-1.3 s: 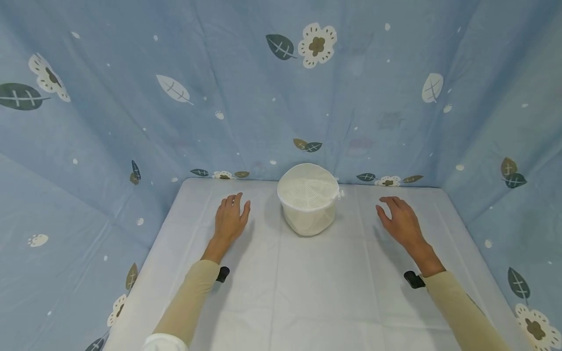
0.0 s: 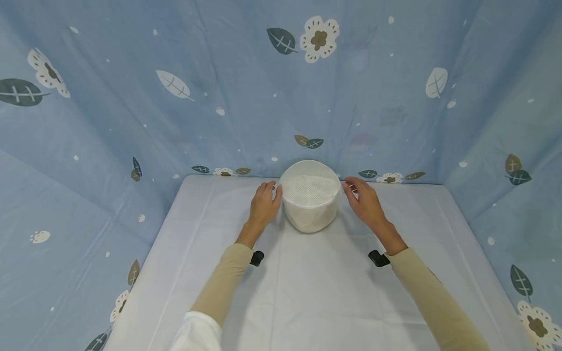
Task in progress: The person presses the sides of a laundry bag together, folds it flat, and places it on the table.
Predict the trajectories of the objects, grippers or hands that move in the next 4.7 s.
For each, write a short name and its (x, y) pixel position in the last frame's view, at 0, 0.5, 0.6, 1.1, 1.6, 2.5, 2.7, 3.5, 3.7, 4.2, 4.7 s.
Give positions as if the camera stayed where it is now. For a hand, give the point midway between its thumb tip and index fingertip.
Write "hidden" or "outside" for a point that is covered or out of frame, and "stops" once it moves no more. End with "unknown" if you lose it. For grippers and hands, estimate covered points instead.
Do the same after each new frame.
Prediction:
white mesh laundry bag: (310, 195) (310, 195) (311, 195) (314, 198) (318, 204) (323, 221) (324, 225) (323, 234) (322, 235) (320, 238) (318, 242)
left hand: (276, 186) (281, 185) (282, 185) (286, 189) (289, 196) (292, 213) (292, 217) (291, 227) (290, 229) (289, 234) (287, 238)
right hand: (344, 184) (340, 185) (340, 185) (343, 189) (349, 197) (355, 215) (356, 220) (356, 231) (354, 232) (351, 238) (348, 242)

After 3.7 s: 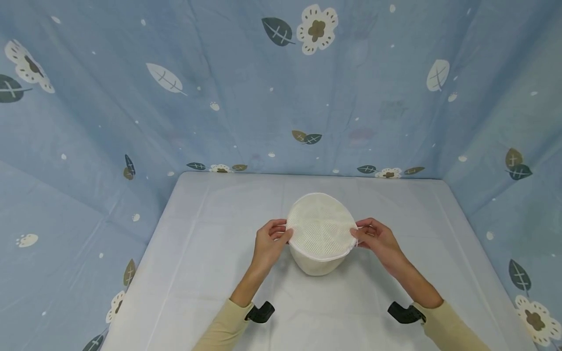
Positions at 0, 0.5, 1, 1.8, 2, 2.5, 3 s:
white mesh laundry bag: (321, 233) (318, 236) (317, 240) stops
left hand: (288, 227) (287, 232) (285, 237) (286, 240) (287, 238) (303, 243) (306, 248)
right hand: (353, 229) (350, 236) (346, 240) (343, 244) (343, 242) (333, 245) (331, 250)

